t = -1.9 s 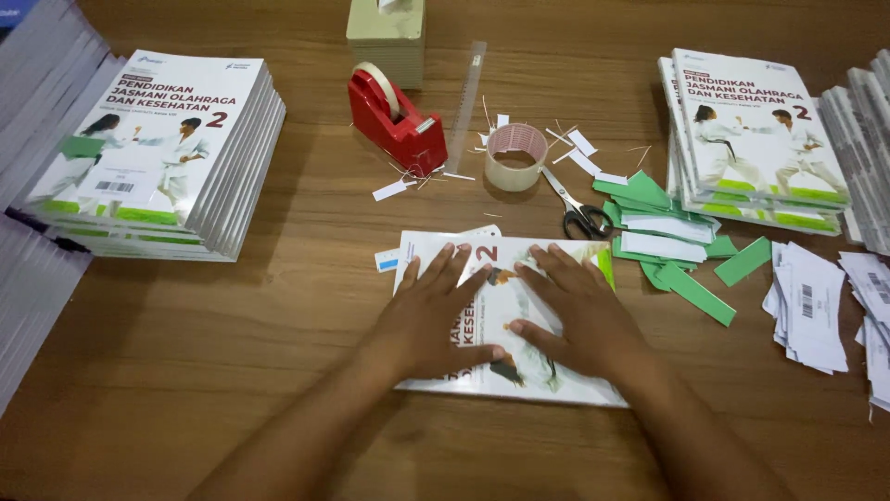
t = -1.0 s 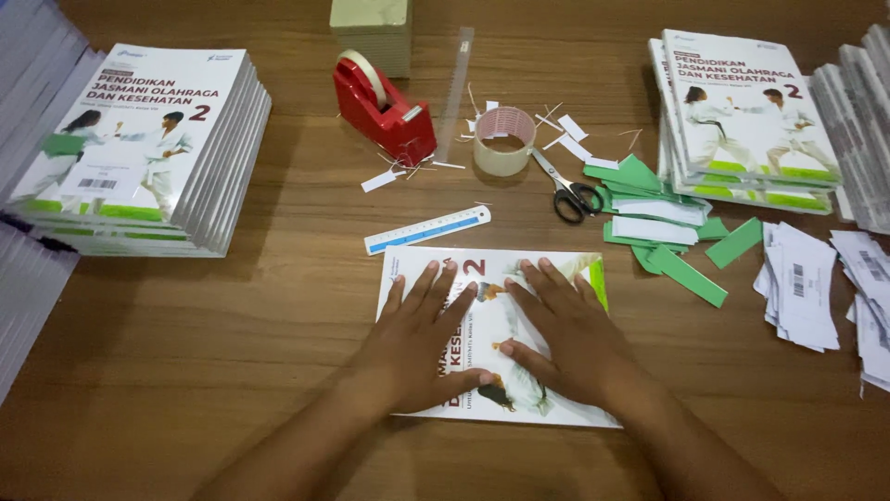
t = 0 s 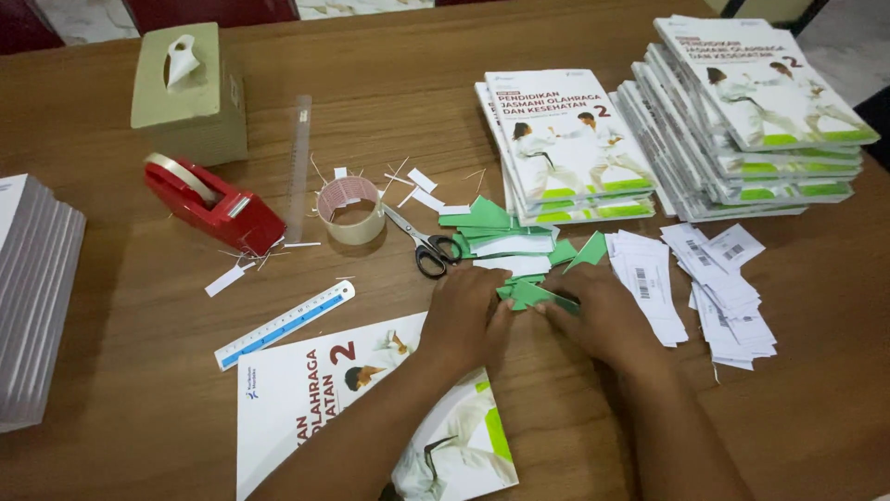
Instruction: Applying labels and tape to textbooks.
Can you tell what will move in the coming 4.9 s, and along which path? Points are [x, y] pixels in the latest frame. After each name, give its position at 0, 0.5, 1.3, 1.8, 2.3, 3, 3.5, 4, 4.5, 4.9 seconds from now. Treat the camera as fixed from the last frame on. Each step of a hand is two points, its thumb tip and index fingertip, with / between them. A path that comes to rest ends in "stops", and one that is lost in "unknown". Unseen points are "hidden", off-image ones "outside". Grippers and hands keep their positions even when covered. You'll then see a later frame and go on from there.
green paper label strip: [548, 298] [537, 310] [504, 300] [400, 316] [330, 363] [329, 342] [420, 364] [458, 330] [422, 305] [411, 283]
black-handled scissors: [423, 242] [423, 242] [423, 242] [423, 242] [418, 242] [463, 258] [495, 297] [552, 292] [506, 316] [488, 298]
left hand: [508, 308]/[510, 274] [506, 309]/[505, 270] [487, 278]/[480, 275] [408, 299]/[402, 298] [345, 334]/[350, 337] [351, 347]/[345, 323] [426, 380]/[412, 325] [499, 352]/[489, 336] [455, 316]/[454, 308] [449, 292]/[454, 296]
right hand: [547, 313]/[543, 291] [541, 311]/[539, 301] [513, 309]/[511, 306] [471, 339]/[471, 337] [429, 273]/[438, 257] [459, 275]/[463, 271] [458, 358]/[473, 341] [507, 333]/[523, 323] [484, 358]/[487, 338] [461, 333]/[461, 317]

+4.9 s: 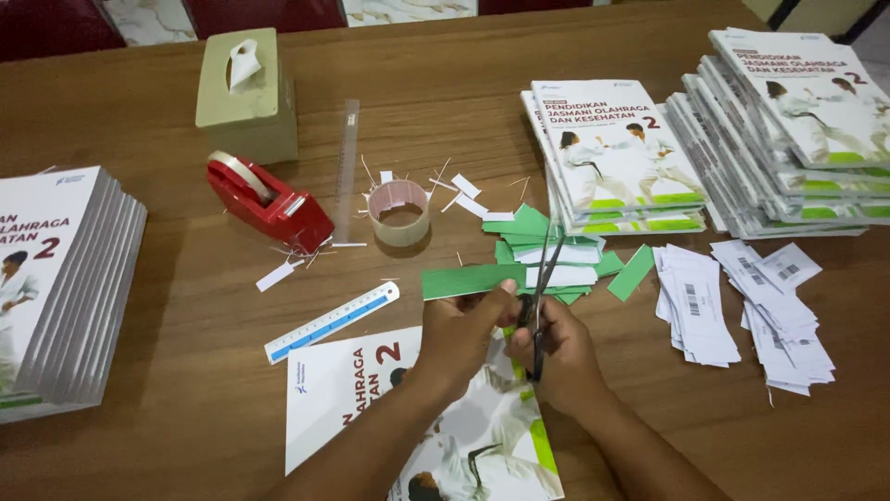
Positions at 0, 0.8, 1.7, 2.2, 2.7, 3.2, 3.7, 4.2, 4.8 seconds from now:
green paper label strip: [473, 281] [483, 272] [486, 277] [489, 275] [490, 272] [488, 272] [482, 270] [482, 271] [495, 281]
black-handled scissors: [537, 301] [532, 314] [531, 313] [533, 311] [533, 309] [533, 308] [537, 305] [577, 262] [540, 285]
left hand: [506, 292]/[509, 296] [517, 281]/[515, 288] [518, 286]/[516, 293] [522, 286]/[519, 293] [521, 284]/[520, 295] [522, 285]/[520, 293] [516, 278]/[515, 283] [520, 278]/[513, 287] [527, 290]/[525, 285]
right hand: [514, 334]/[511, 318] [513, 348]/[514, 341] [515, 347]/[504, 325] [518, 344]/[507, 330] [515, 344]/[513, 343] [514, 345]/[516, 349] [520, 341]/[525, 345] [556, 318]/[576, 298] [553, 321]/[568, 294]

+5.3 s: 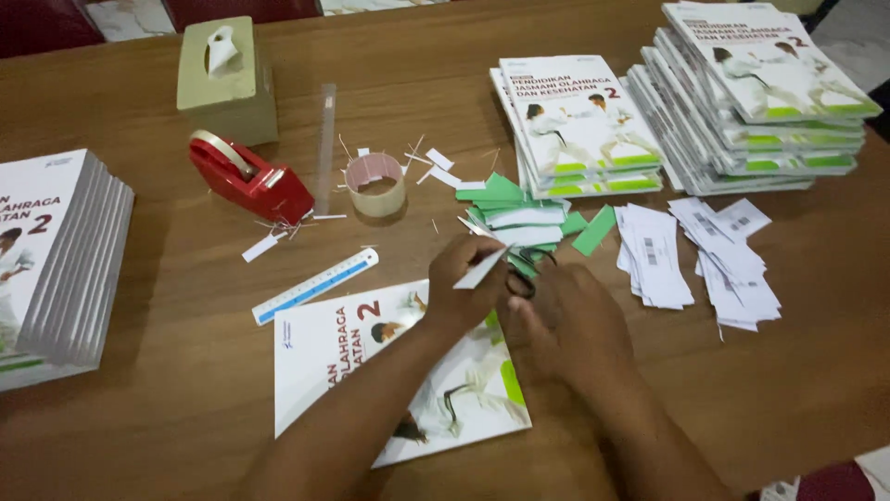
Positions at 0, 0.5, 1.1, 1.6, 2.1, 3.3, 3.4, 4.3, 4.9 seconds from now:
green paper label strip: [481, 269] [497, 378] [420, 411] [396, 398] [346, 367] [350, 256] [354, 258] [378, 271] [409, 271]
black-handled scissors: [512, 256] [500, 251] [500, 251] [500, 251] [500, 251] [500, 251] [500, 251] [503, 253] [475, 203]
left hand: [503, 262]/[505, 252] [518, 361]/[519, 336] [450, 388]/[448, 377] [430, 375]/[427, 364] [382, 369]/[382, 359] [369, 279]/[368, 290] [370, 281]/[369, 293] [397, 302]/[384, 308] [381, 298]/[389, 296]
right hand: [521, 311]/[533, 274] outside/[579, 459] [622, 266]/[620, 246] [701, 289]/[697, 267] [749, 311]/[745, 285] [387, 279]/[388, 260] [427, 261]/[425, 243] [522, 284]/[545, 271] [468, 261]/[465, 232]

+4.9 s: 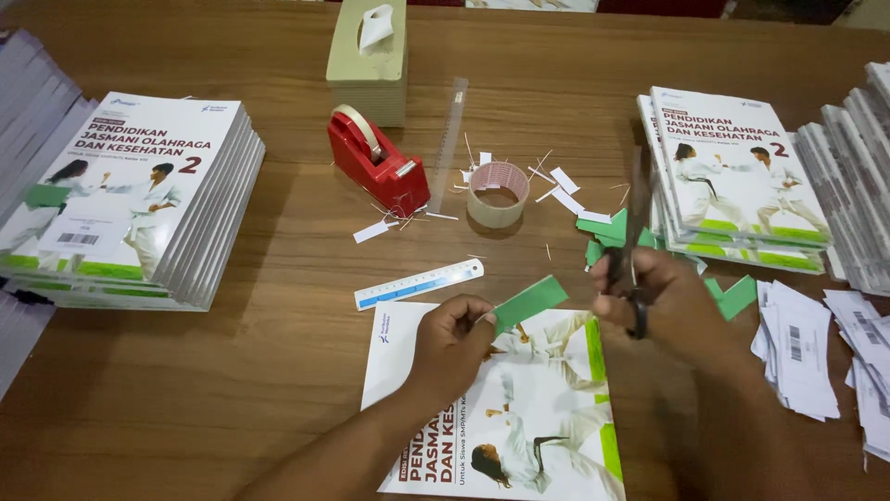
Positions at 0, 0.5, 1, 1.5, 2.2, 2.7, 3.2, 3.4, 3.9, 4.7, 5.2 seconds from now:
green paper label strip: [526, 303] [528, 316] [487, 296] [485, 272] [484, 276] [469, 250] [464, 232] [471, 237] stops
black-handled scissors: [629, 255] [605, 268] [553, 276] [562, 285] [536, 294] [522, 292] [499, 318] [494, 326] stops
left hand: [491, 323]/[498, 323] [489, 318]/[492, 321] [480, 299]/[465, 271] [487, 304]/[460, 282] [488, 314]/[489, 296] [477, 297]/[475, 267] [472, 287]/[469, 250] [478, 291]/[475, 262] [480, 297]/[476, 259] stops
right hand: [597, 312]/[596, 278] [574, 311]/[583, 295] [511, 306]/[526, 301] [506, 305]/[522, 304] [499, 328]/[508, 319] [500, 328]/[500, 309] [478, 358]/[470, 333] [475, 360]/[474, 348] stops

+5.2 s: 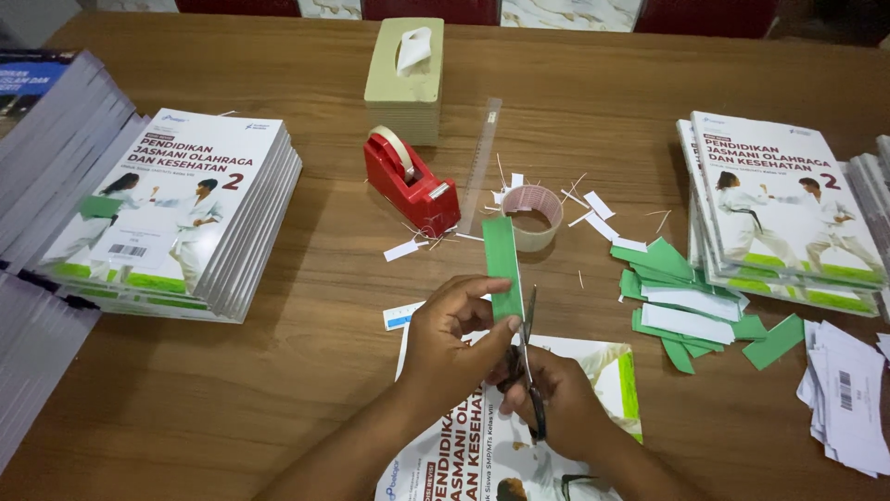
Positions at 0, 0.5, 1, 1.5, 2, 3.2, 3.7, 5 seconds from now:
green paper label strip: [503, 271] [506, 272] [505, 273] [506, 272] [505, 271] [502, 274] [510, 290] [521, 304]
left hand: [510, 328]/[506, 287] [510, 332]/[509, 289] [510, 332]/[508, 294] [510, 332]/[509, 291] [509, 331]/[508, 289] [510, 328]/[507, 281] [513, 329]/[514, 294] [520, 342]/[524, 304]
right hand: [502, 391]/[498, 379] [502, 391]/[497, 381] [505, 389]/[502, 388] [508, 390]/[504, 387] [506, 385]/[505, 391] [503, 385]/[511, 395] [503, 396]/[502, 388] [511, 389]/[503, 384]

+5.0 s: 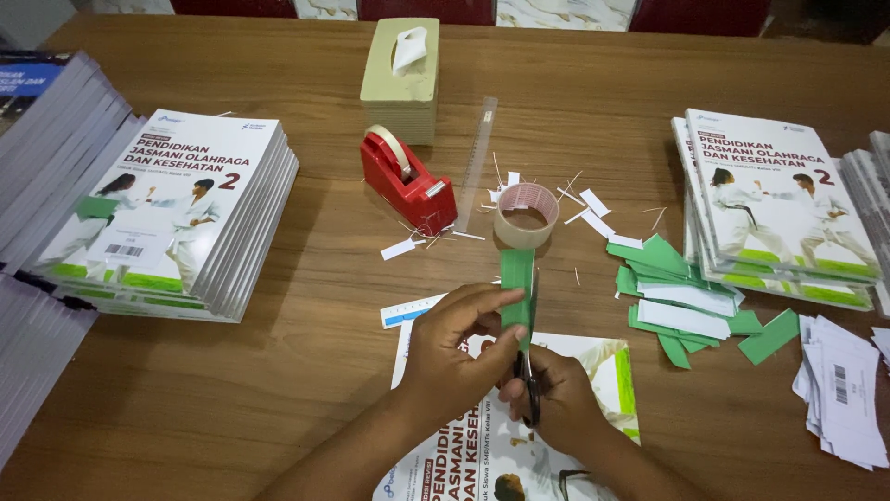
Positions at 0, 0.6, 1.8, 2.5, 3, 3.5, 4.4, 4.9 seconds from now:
green paper label strip: [516, 299] [513, 298] [503, 311] [512, 328] stops
left hand: [515, 336]/[519, 299] [514, 336]/[519, 296] [500, 314]/[502, 283] [508, 332]/[512, 293] [511, 339]/[518, 298] [511, 337]/[518, 299] stops

